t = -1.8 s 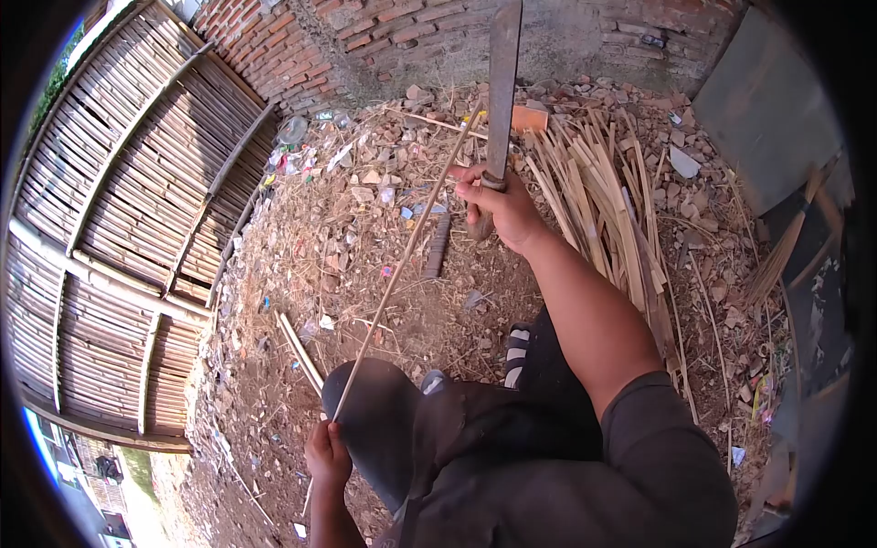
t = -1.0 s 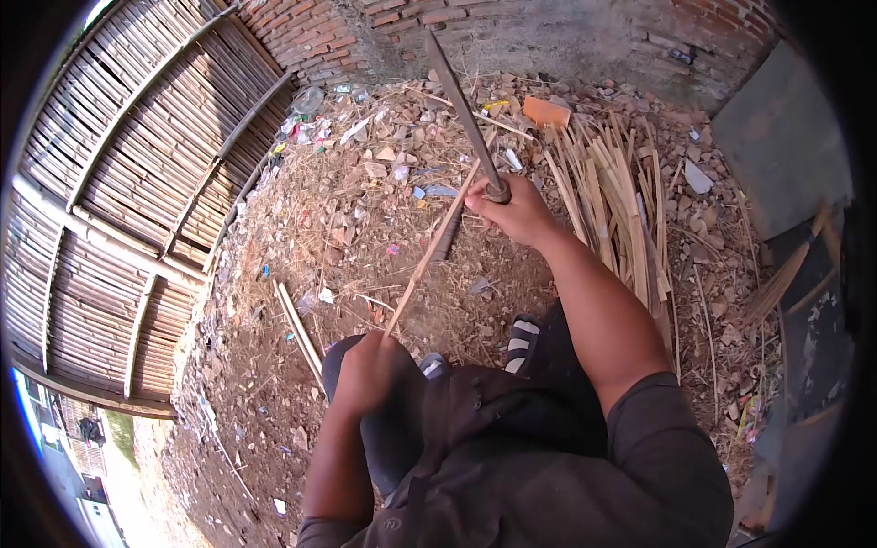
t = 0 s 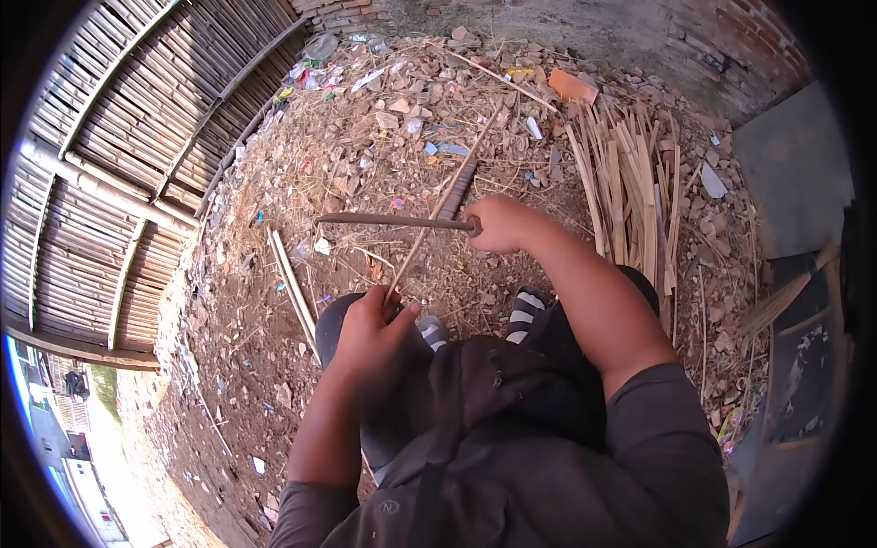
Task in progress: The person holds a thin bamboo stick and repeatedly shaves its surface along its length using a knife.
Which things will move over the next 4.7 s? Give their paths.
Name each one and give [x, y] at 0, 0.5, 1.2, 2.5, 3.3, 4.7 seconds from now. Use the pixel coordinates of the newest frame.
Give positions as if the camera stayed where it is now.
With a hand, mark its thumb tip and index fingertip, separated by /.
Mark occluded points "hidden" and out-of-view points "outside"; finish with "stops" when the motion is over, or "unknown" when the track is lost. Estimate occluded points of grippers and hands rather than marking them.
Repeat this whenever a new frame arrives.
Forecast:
long knife with wooden handle: [410, 222] [408, 227] [407, 221] [396, 239] [396, 239] [411, 229]
right hand: [472, 241]/[470, 230] [473, 246]/[472, 229] [473, 243]/[474, 226] [467, 254]/[464, 241] [464, 258]/[468, 245] [469, 241]/[473, 225]

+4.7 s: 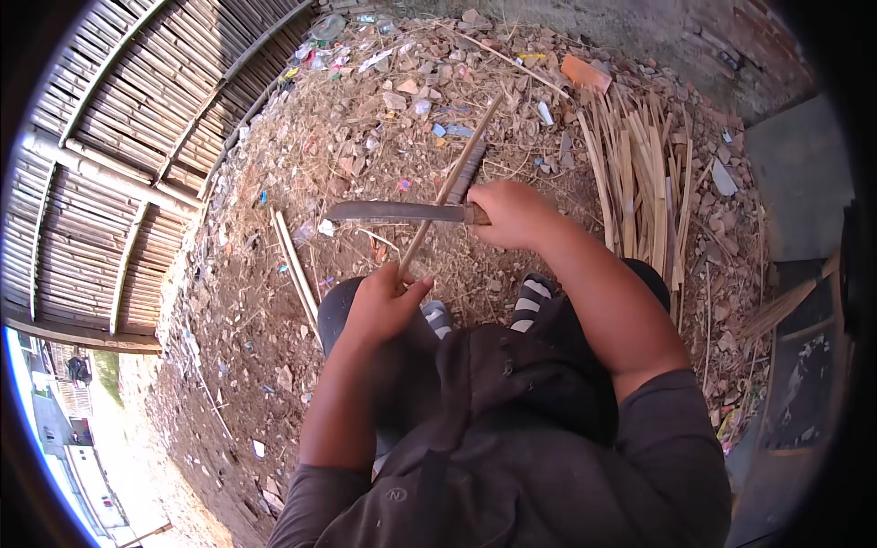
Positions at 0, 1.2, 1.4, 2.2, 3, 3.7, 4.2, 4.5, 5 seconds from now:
thin bamboo stick: [417, 240] [413, 237] [413, 236] [412, 234] [400, 246] [399, 250] [397, 253] [394, 251] [401, 247]
long knife with wooden handle: [418, 212] [394, 234] [405, 210] [416, 199] [401, 208] [403, 201] [406, 198] [405, 197] [426, 161]
left hand: [426, 282]/[404, 289] [430, 280]/[403, 286] [423, 287]/[396, 292] [423, 278]/[398, 283] [410, 302]/[381, 308] [410, 304]/[383, 305] [412, 312]/[385, 314] [410, 309]/[383, 314] [409, 305]/[383, 309]
right hand: [479, 227]/[483, 210] [474, 226]/[469, 213] [483, 215]/[476, 203] [480, 203]/[482, 193] [476, 220]/[473, 207] [473, 222]/[474, 214] [479, 222]/[478, 215] [478, 217]/[472, 205] [496, 201]/[493, 189]

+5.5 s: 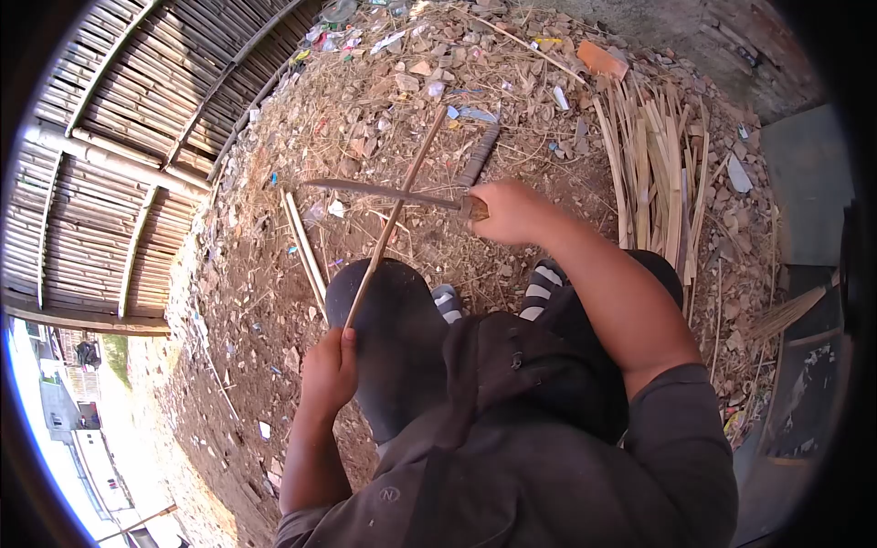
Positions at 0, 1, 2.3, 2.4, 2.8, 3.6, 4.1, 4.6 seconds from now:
thin bamboo stick: [371, 269] [374, 295] [372, 288] [372, 288] [368, 288] [371, 285] [371, 286] [374, 292]
long knife with wooden handle: [406, 196] [407, 207] [416, 181] [421, 176] [398, 209] [407, 197] [398, 213] [399, 218]
left hand: [350, 330]/[345, 348] [348, 367]/[343, 379] [348, 356]/[343, 370] [344, 353]/[338, 367] [344, 352]/[336, 365] [342, 350]/[335, 363] [346, 351]/[334, 364] [347, 358]/[340, 373]
right hand: [476, 225]/[476, 208] [474, 233]/[476, 220] [483, 222]/[481, 209] [489, 212]/[488, 199] [470, 234]/[468, 223] [479, 221]/[481, 205] [467, 232]/[470, 216] [463, 237]/[468, 217]

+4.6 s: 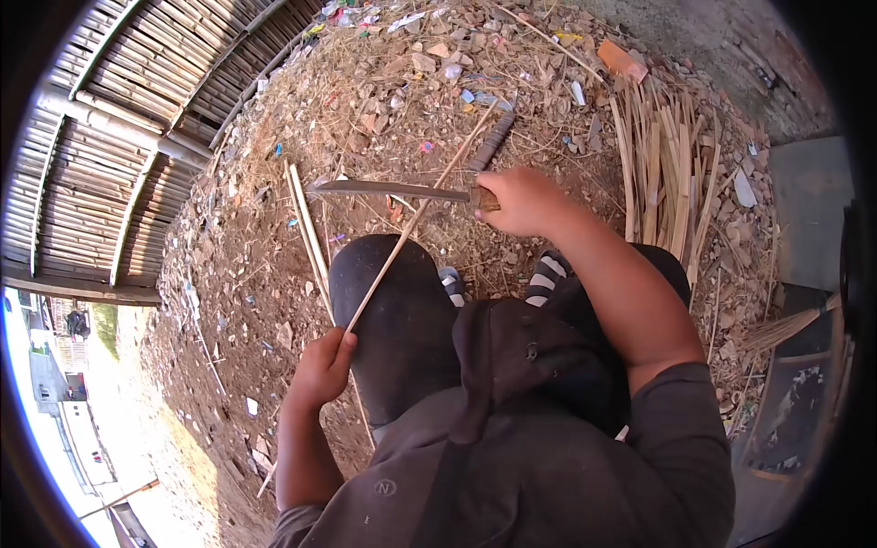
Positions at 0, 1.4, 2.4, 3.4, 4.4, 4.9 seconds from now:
long knife with wooden handle: [418, 192] [442, 144] [443, 149] [421, 217] [425, 192] [436, 177]
right hand: [483, 217]/[490, 197] [498, 194]/[499, 182] [501, 195]/[500, 181] [495, 226]/[494, 209] [499, 218]/[494, 201] [498, 212]/[498, 196]

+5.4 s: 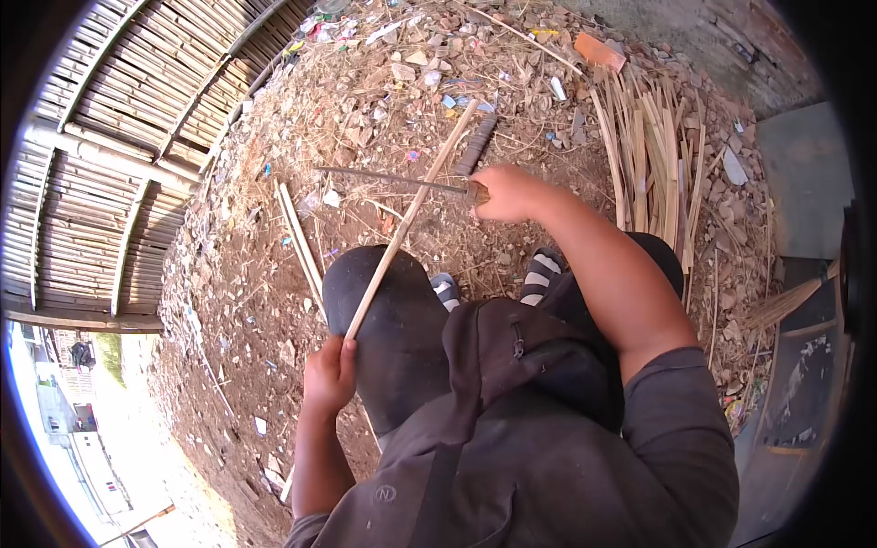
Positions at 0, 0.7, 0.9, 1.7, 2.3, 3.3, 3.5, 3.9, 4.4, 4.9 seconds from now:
long knife with wooden handle: [412, 181] [406, 213] [423, 162] [407, 208] [419, 183] [427, 159] [404, 210] [414, 177] [409, 195] [404, 217]
right hand: [479, 208]/[478, 198] [474, 230]/[476, 211] [480, 207]/[480, 188] [479, 231]/[474, 215] [483, 215]/[481, 192] [478, 208]/[483, 188] [475, 232]/[475, 210] [472, 216]/[483, 196] [473, 227]/[481, 207] [470, 236]/[475, 213]

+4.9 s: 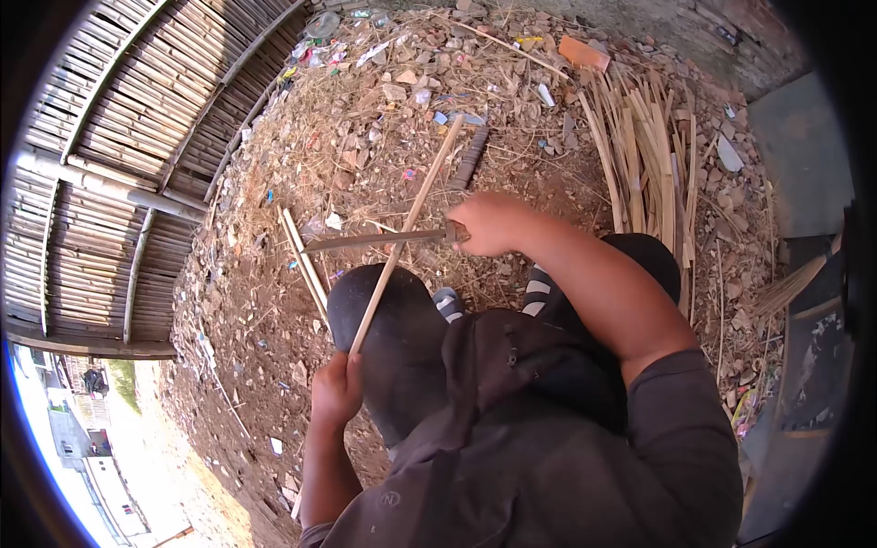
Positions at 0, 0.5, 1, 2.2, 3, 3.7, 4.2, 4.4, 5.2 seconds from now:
long knife with wooden handle: [397, 237] [393, 248] [398, 241] [406, 191] [418, 170] [399, 216] [389, 243] [434, 161] [398, 246]
right hand: [462, 250]/[466, 228] [459, 253]/[465, 236] [468, 250]/[462, 231] [464, 228]/[467, 207] [470, 219]/[474, 199] [459, 238]/[463, 223] [455, 250]/[465, 230] [468, 203]/[478, 192] [465, 251]/[465, 228]

